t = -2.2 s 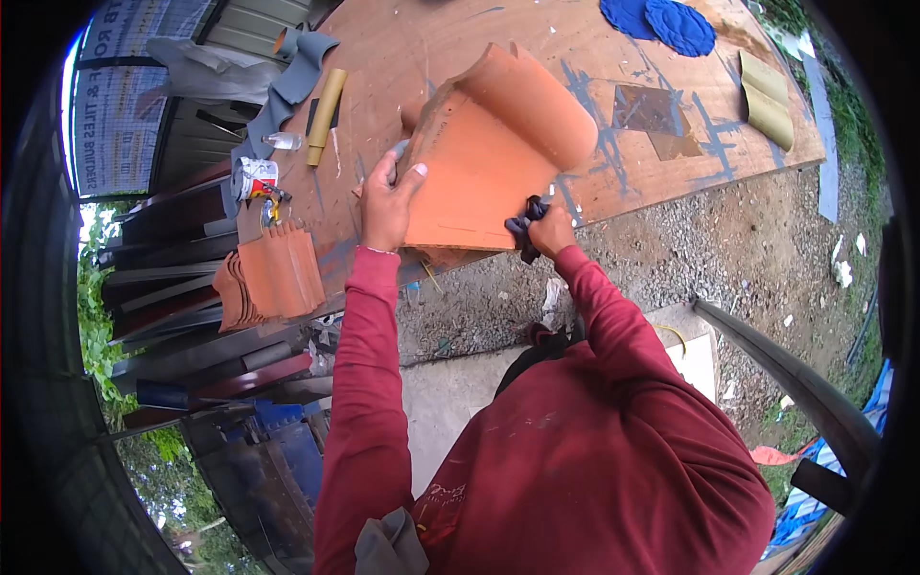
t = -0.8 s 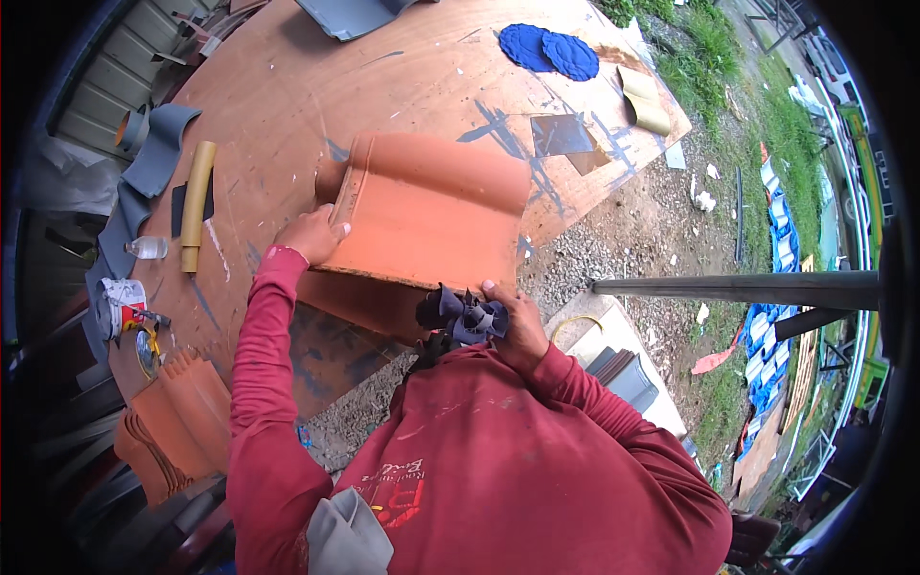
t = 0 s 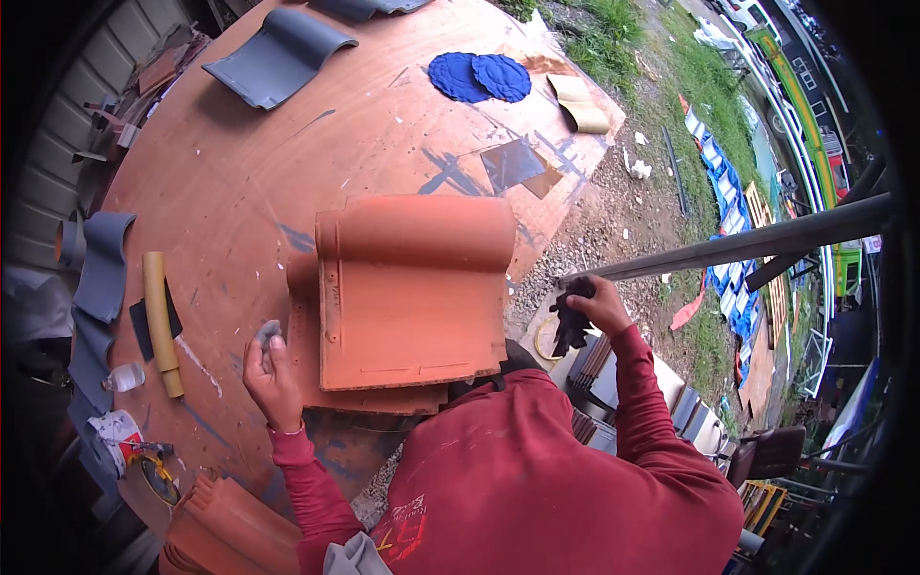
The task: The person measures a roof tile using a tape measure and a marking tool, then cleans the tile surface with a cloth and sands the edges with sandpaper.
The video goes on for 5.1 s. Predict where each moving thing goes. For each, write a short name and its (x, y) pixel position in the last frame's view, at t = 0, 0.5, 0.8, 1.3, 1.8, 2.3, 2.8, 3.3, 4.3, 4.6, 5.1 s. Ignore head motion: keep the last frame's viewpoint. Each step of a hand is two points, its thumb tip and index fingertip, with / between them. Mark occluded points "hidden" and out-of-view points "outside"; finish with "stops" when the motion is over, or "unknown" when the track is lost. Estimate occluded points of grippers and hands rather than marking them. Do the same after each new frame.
dark navy cloth: (572, 316) (519, 197) stops
sandpaper sheet, dark with tan backing: (578, 103) (578, 103) (575, 106) (565, 120) (627, 238) (582, 321) (539, 266) (513, 319) (529, 359) (528, 316) (372, 351)
left hand: (278, 334)/(275, 319) (348, 401)/(331, 395) (414, 420)/(395, 416) (456, 364)/(439, 355) (464, 381)/(428, 364) (573, 327)/(561, 313) (445, 370)/(421, 378) (435, 339)/(440, 346) (449, 353)/(443, 346) (496, 318)/(457, 321) (483, 327)/(446, 329)
right hand: (567, 301)/(567, 287) (601, 111)/(628, 106) (578, 115)/(602, 104) (579, 137)/(596, 130) (639, 208)/(641, 207) (659, 298)/(603, 254) (548, 275)/(529, 251) (530, 330)/(502, 319) (549, 357)/(523, 346) (548, 327)/(506, 328) (406, 366)/(367, 377)

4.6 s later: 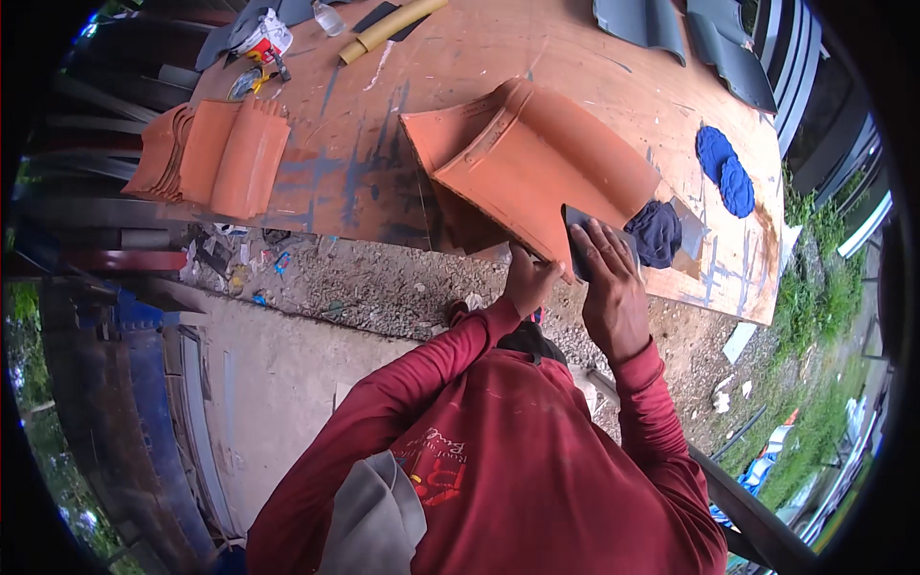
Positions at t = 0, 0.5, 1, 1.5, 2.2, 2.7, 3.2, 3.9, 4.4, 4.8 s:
sandpaper sheet, dark with tan backing: (592, 244) (488, 163) (514, 186) (550, 251) (543, 331) (567, 276) (563, 279) (689, 240) (563, 143) (601, 206)
left hand: (559, 258)/(536, 229) (543, 257)/(523, 229) (505, 246)/(520, 226) (459, 213)/(508, 211) (502, 221)/(501, 220) (511, 220)/(513, 222) (508, 220)/(510, 222) (495, 210)/(493, 208) (500, 212)/(489, 211) (492, 209)/(480, 197)
right hand: (590, 275)/(572, 232) (480, 195)/(453, 168) (505, 215)/(473, 186) (540, 277)/(512, 244) (572, 331)/(578, 299) (556, 303)/(560, 265) (553, 303)/(564, 266) (692, 265)/(700, 236) (555, 171)/(548, 143) (620, 222)/(606, 195)

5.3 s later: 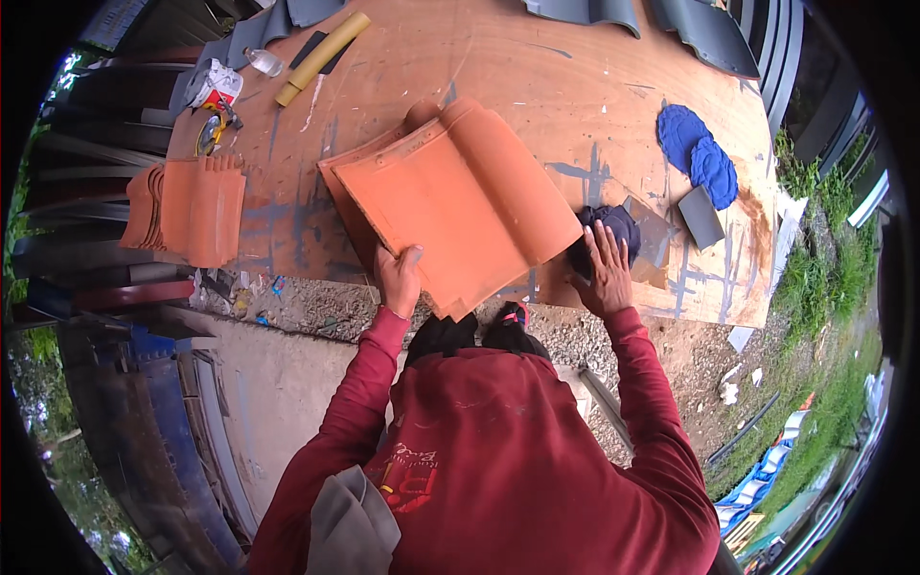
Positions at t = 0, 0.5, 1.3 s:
dark navy cloth: (607, 237) (559, 129) (557, 148)
right hand: (585, 262)/(599, 224) (554, 165)/(557, 149) (562, 149)/(552, 136)

